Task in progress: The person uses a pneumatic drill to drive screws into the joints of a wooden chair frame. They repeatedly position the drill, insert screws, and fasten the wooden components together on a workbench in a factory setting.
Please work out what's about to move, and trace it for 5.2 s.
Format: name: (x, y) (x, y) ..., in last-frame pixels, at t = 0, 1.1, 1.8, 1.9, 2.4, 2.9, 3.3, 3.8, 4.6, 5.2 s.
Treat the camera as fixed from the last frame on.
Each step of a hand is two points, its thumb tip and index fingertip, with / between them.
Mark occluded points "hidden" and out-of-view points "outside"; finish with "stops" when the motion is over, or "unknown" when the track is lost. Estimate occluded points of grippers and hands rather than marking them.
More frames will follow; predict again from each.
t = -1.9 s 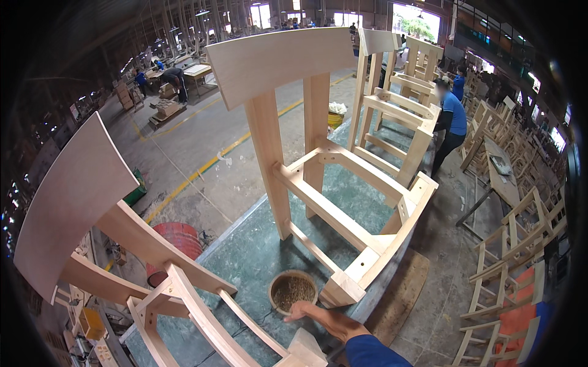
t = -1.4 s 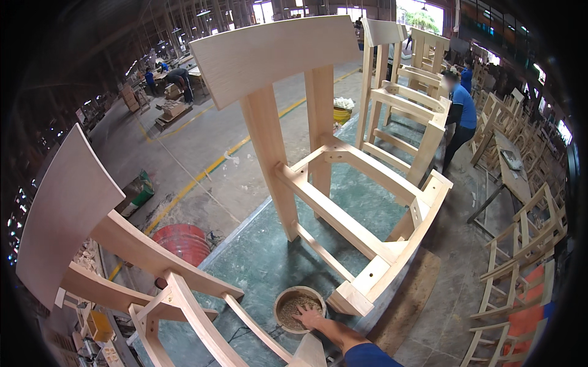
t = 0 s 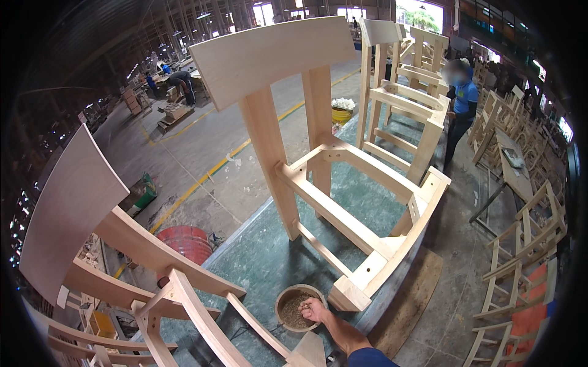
handful of small screws: (305, 308) (305, 310) hidden hidden hidden hidden hidden hidden hidden (339, 281)
right hand: (303, 301)/(301, 305) (299, 302)/(293, 307) (353, 295)/(350, 292) (376, 307)/(370, 302) (386, 308)/(375, 300) unknown

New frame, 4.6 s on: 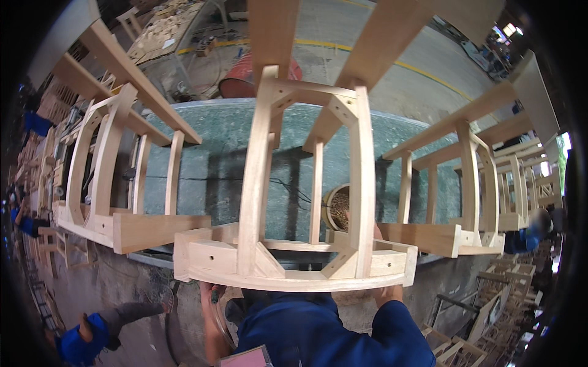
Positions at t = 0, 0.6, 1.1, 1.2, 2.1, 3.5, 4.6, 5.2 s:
pneumatic drill with air hose: (215, 295) (227, 283) (233, 282) (232, 282) (230, 281) (172, 274) (147, 274) (127, 268)
handful of small screws: hidden (362, 216) hidden hidden hidden (233, 251) (174, 199) (178, 188)
left hand: (204, 265)/(213, 260) (223, 267)/(220, 259) (218, 260)/(221, 262) (217, 259)/(221, 263) (219, 262)/(218, 265) (165, 259)/(168, 253) (143, 264)/(146, 253) (123, 264)/(131, 250)
right hand: (373, 265)/(371, 253) (392, 260)/(384, 250) (378, 242)/(370, 230) (374, 240)/(366, 228) (362, 230)/(354, 218) (226, 237)/(224, 236) (167, 198)/(168, 202) (174, 172)/(169, 174)

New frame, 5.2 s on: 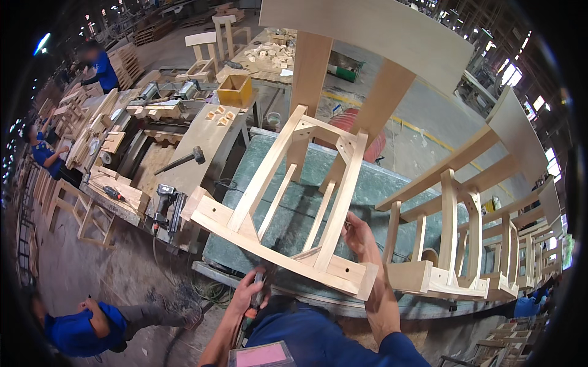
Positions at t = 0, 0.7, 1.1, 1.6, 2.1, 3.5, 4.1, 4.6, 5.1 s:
pneumatic drill with air hose: (258, 289) (297, 248) (297, 245) (299, 245) (300, 244) (306, 214) (311, 208) (320, 208) (324, 206)
handful of small screws: (348, 225) (332, 205) (330, 202) (332, 201) (332, 200) hidden hidden hidden hidden
left hand: (261, 284)/(265, 271) (287, 269)/(294, 256) (286, 267)/(294, 254) (298, 266)/(300, 260) (298, 261)/(302, 256) (302, 230)/(309, 222) (309, 220)/(318, 216) (318, 216)/(325, 213) (320, 215)/(327, 211)
right hand: (349, 210)/(340, 210) (337, 191)/(332, 196) (335, 188)/(330, 194) (334, 188)/(331, 194) (335, 189)/(332, 191) (364, 153)/(353, 161) stops

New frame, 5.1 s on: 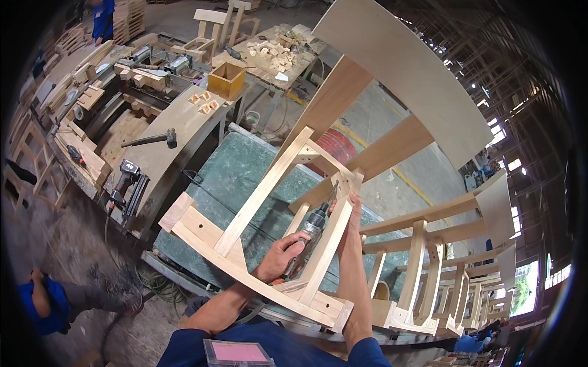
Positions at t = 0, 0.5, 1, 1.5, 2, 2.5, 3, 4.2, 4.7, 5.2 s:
pneumatic drill with air hose: (308, 236) (308, 236) (294, 239) (276, 242) (269, 240) (269, 239) (268, 237) (272, 232) stops
handful of small screws: hidden hidden hidden (358, 233) (345, 199) hidden hidden hidden hidden hidden
left hand: (303, 244)/(309, 241) (302, 243)/(309, 239) (284, 245)/(293, 240) (261, 245)/(271, 241) (251, 239)/(264, 235) (250, 238)/(264, 234) (252, 242)/(263, 237) (257, 232)/(268, 228) stops
right hand: (355, 192)/(340, 193) (355, 192)/(339, 191) (351, 197)/(335, 199) (366, 221)/(363, 218) (349, 178)/(344, 182) (307, 165)/(304, 172) (300, 165)/(298, 173) (317, 157)/(315, 165) (309, 164)/(306, 167) (306, 164)/(305, 168)

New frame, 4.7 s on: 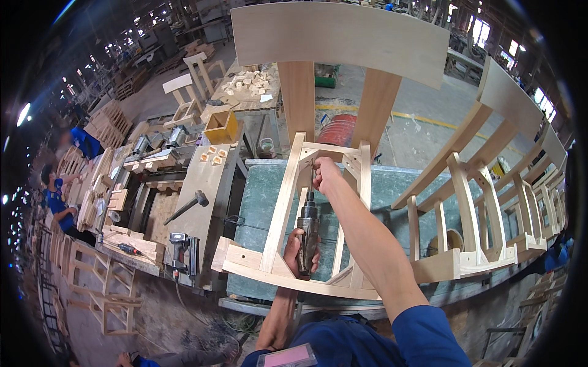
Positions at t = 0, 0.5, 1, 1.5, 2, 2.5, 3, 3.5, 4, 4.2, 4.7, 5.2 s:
pneumatic drill with air hose: (307, 235) (307, 235) (308, 235) (307, 235) (306, 232) (311, 228) (313, 229) (315, 228) (315, 227) (310, 233) (317, 250) (311, 256)
left hand: (293, 238)/(303, 231) (295, 240)/(304, 232) (295, 240)/(304, 232) (295, 239)/(304, 231) (297, 234)/(305, 228) (301, 235)/(310, 231) (305, 234)/(312, 228) (307, 232)/(314, 225) (307, 232)/(315, 224) (304, 241)/(309, 233) (313, 267)/(313, 258) (303, 267)/(308, 263)
right hand: (316, 160)/(316, 165) (313, 162)/(314, 166) (313, 162)/(315, 166) (314, 160)/(317, 165) (318, 149)/(317, 158) (323, 140)/(330, 144) (321, 154)/(329, 150) (324, 159)/(333, 150) (323, 155)/(333, 150) (323, 145)/(330, 151) (327, 157)/(327, 161) (324, 160)/(323, 162)

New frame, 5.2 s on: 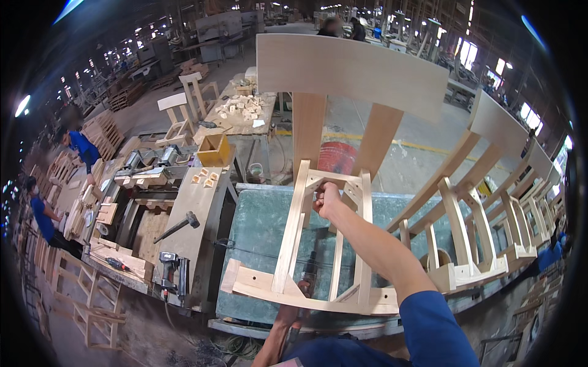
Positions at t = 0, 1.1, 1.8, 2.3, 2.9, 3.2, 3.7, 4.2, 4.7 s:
pneumatic drill with air hose: (308, 278) outside outside (392, 357) (427, 310) (492, 307) (526, 291) (525, 268) (486, 154)
left hand: (300, 289)/(305, 286) outside outside outside (438, 344)/(439, 322) (487, 351)/(500, 300) (513, 266)/(540, 301) (520, 250)/(535, 263) (480, 151)/(504, 133)
right hand: (321, 186)/(320, 187) (416, 289)/(405, 294) (443, 305)/(438, 306) (453, 302)/(448, 303) (415, 346)/(402, 344) (445, 361)/(445, 352) (469, 358)/(473, 348) (479, 342)/(471, 339) (446, 256)/(442, 245)

